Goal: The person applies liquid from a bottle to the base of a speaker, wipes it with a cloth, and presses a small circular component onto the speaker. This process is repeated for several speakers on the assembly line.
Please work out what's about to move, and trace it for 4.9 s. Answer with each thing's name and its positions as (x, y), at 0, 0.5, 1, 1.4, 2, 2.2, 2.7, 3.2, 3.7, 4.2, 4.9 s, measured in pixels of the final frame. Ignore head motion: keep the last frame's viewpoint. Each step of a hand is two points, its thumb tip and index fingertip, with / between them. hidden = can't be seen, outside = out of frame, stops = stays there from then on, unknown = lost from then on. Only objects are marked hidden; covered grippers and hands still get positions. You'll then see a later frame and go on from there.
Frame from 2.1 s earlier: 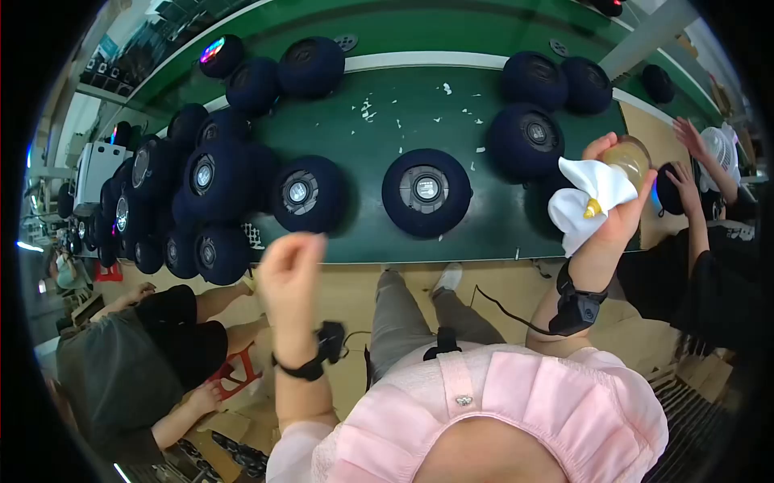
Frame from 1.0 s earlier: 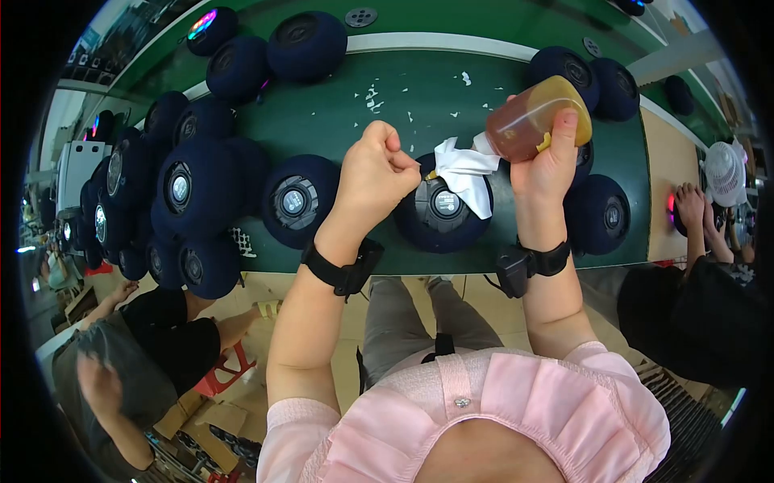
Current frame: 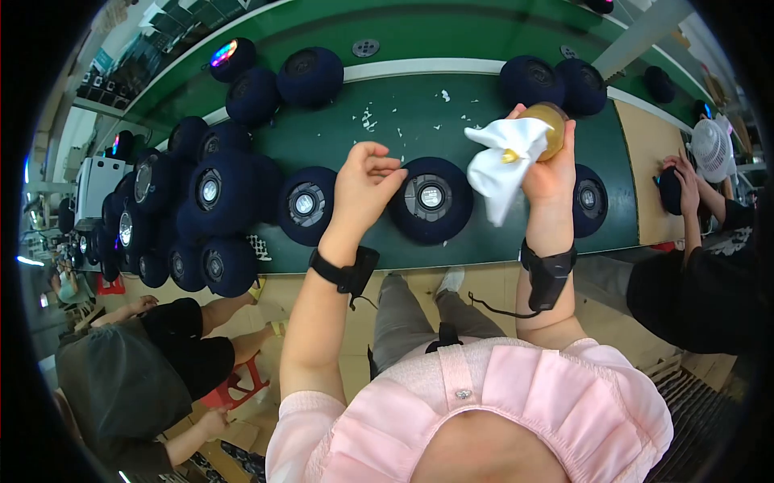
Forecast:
glue squeeze bottle with white cloth on nozzle: (536, 135) (666, 207) (653, 231) (659, 224) (662, 198) (637, 174) (568, 185) (575, 181) (561, 186) (551, 186) (533, 230)
round navy speaker: (429, 200) (444, 198) (508, 200) (509, 189) stops
round navy speaker: (310, 77) (310, 77) (310, 77) (310, 77) (310, 77) (310, 77) (320, 77) (412, 173) (416, 178) (418, 190) (410, 209)
left hand: (403, 179)/(387, 158) (440, 238)/(410, 185) (505, 239)/(484, 202) (481, 196)/(459, 169) (314, 76)/(311, 16) (382, 32)/(354, 24) (337, 73)/(305, 47) (423, 195)/(422, 139) (425, 218)/(425, 191) (400, 227)/(408, 208) (392, 246)/(395, 226)
right hand: (569, 122)/(529, 106) (686, 209)/(660, 175) (672, 233)/(650, 206) (679, 225)/(656, 200) (687, 203)/(658, 164) (669, 181)/(633, 136) (609, 180)/(569, 154) (614, 178)/(580, 150) (601, 184)/(566, 159) (594, 201)/(570, 166) (570, 251)/(559, 216)

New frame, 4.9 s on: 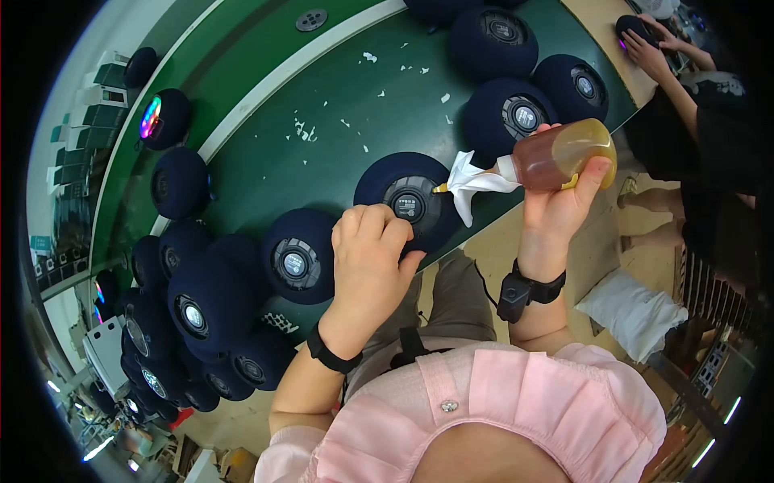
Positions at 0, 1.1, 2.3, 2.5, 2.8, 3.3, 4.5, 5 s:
glue squeeze bottle with white cloth on nozzle: (559, 157) (562, 169) (520, 116) (508, 115) (509, 128) (583, 144) (575, 138) (561, 129)
left hand: (413, 257)/(406, 237) (388, 188)/(393, 165) (371, 173)/(361, 154) (371, 171)/(362, 154) (370, 172)/(358, 155) (372, 172)/(363, 157) (373, 198)/(361, 175) (372, 192)/(368, 176)
right hand: (612, 164)/(577, 126) (621, 192)/(581, 134) (576, 114)/(538, 81) (564, 116)/(526, 76) (565, 142)/(527, 86) (641, 153)/(597, 110) (627, 143)/(595, 109) (617, 129)/(575, 96)

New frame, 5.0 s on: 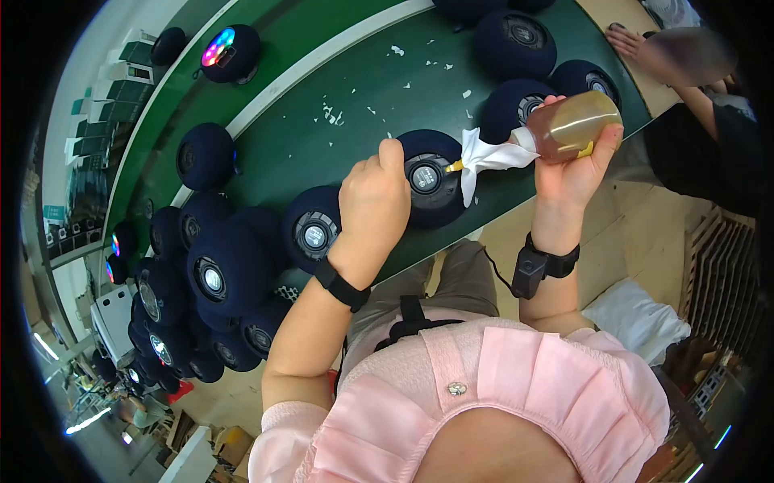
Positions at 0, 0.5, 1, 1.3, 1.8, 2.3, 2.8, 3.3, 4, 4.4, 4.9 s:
glue squeeze bottle with white cloth on nozzle: (571, 128) (518, 109) (497, 116) (500, 122) (550, 117) (584, 122) (554, 96) (494, 86) (498, 100) (507, 96) (528, 103)
left hand: (394, 174)/(391, 158) (376, 161)/(366, 149) (377, 160)/(367, 146) (377, 159)/(366, 146) (384, 156)/(376, 143) (411, 200)/(389, 191) (386, 172)/(377, 160) (385, 172)/(370, 162) (385, 167)/(374, 161) (391, 165)/(380, 159) (396, 165)/(383, 157)
right hand: (623, 131)/(585, 98) (569, 112)/(530, 76) (540, 127)/(511, 79) (546, 139)/(513, 84) (602, 114)/(558, 87) (638, 122)/(592, 86) (612, 94)/(560, 61) (532, 76)/(503, 47) (539, 95)/(514, 61) (540, 86)/(521, 61) (572, 92)/(543, 67)

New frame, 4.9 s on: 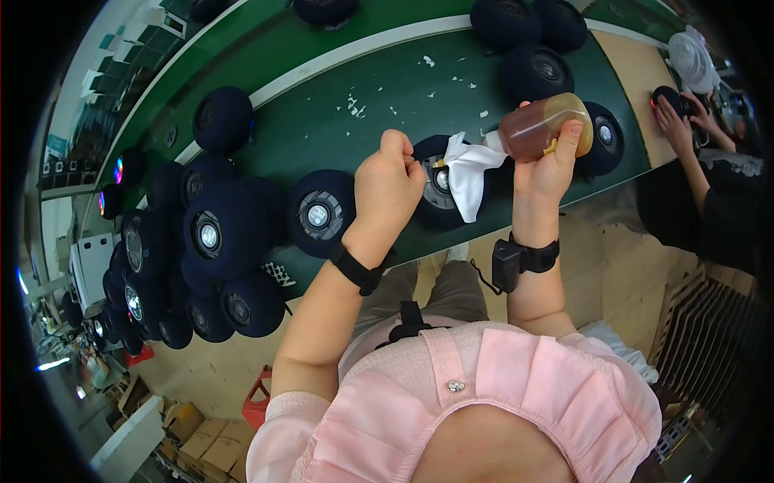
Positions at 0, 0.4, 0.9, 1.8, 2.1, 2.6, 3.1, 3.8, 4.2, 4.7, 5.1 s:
glue squeeze bottle with white cloth on nozzle: (542, 129) (561, 145) (642, 218) (630, 202) (637, 211) (616, 214) (633, 208) (629, 209) (634, 231) (632, 219) (633, 208)
round navy speaker: (444, 182) (453, 184) (473, 160) (513, 80) stops
round navy speaker with colored lights: (325, 10) (325, 10) (325, 10) (325, 10) outside outside outside (442, 55) (448, 48) (415, 86) (389, 73)
left hand: (412, 162)/(403, 152) (437, 235)/(411, 186) (464, 200)/(438, 146) (461, 32)/(431, 30) outside outside outside (406, 38)/(390, 32) (465, 77)/(448, 14) (382, 66)/(347, 73) (408, 66)/(383, 36)
right hand: (582, 126)/(561, 102) (598, 140)/(564, 117) (673, 214)/(647, 189) (651, 198)/(629, 181) (662, 206)/(641, 190) (642, 207)/(619, 196) (659, 206)/(632, 188) (654, 203)/(631, 186) (660, 227)/(641, 210) (661, 211)/(635, 194) (659, 198)/(629, 183)

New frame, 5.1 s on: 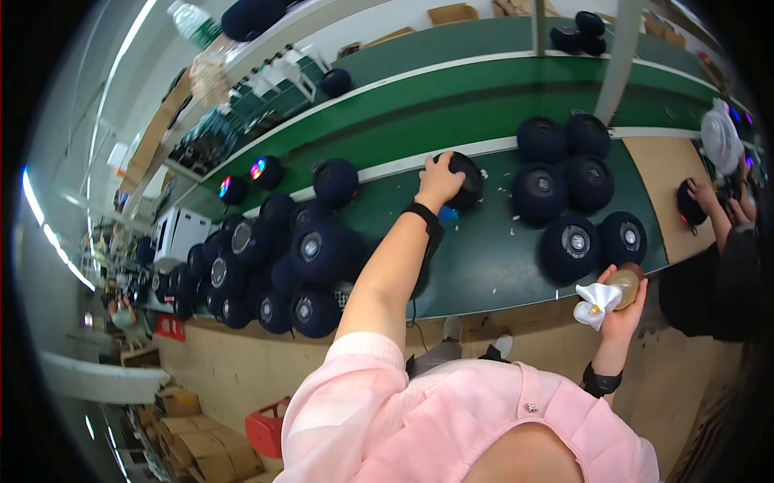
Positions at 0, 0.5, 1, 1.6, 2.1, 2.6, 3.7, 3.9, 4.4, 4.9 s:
glue squeeze bottle with white cloth on nozzle: (620, 289) (613, 275) (605, 275) (552, 243) (534, 216) (572, 240) (574, 205) (569, 193) (544, 169) (535, 166)
round navy speaker with colored lights: (453, 180) (441, 191) (436, 195) (466, 210) (482, 212) stops
small gray circular disc: hidden hidden (432, 185) (453, 210) (431, 139) (423, 140) stops
left hand: (462, 177)/(450, 153) (448, 190)/(443, 171) (431, 212)/(425, 202) (457, 197)/(448, 201) (425, 132)/(418, 136) (415, 133)/(413, 134) (490, 227)/(453, 179) (498, 229)/(455, 184) stops
right hand: (644, 277)/(618, 267) (641, 263)/(613, 253) (634, 263)/(607, 253) (583, 225)/(548, 219) (560, 201)/(532, 196) (600, 230)/(573, 222) (600, 203)/(586, 190) (593, 190)/(582, 177) (562, 163)/(558, 153) (546, 161)/(551, 148)

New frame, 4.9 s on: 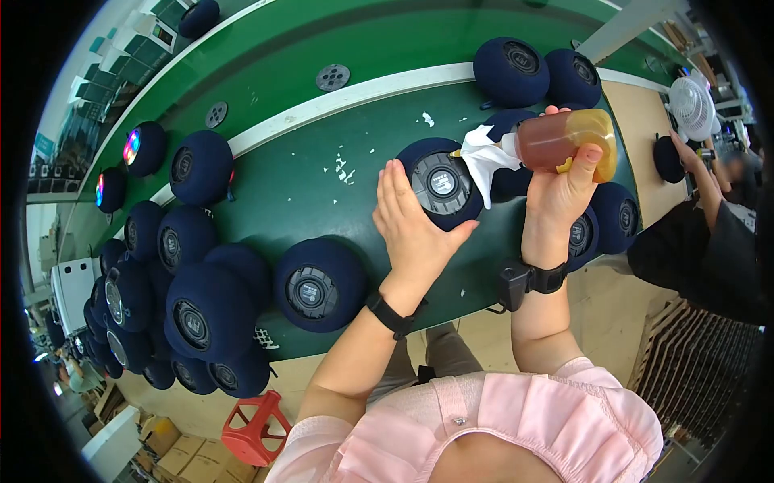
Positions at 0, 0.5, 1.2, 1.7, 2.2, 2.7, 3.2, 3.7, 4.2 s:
glue squeeze bottle with white cloth on nozzle: (562, 144) (579, 149) (535, 139) (553, 154) (637, 215) (552, 183) (559, 188) (606, 203) (586, 177)
right hand: (599, 152)/(585, 116) (622, 155)/(596, 128) (580, 138)/(557, 110) (596, 165)/(575, 124) (685, 243)/(655, 182) (596, 193)/(569, 154) (596, 208)/(577, 156) (643, 212)/(618, 178) (629, 193)/(609, 152)

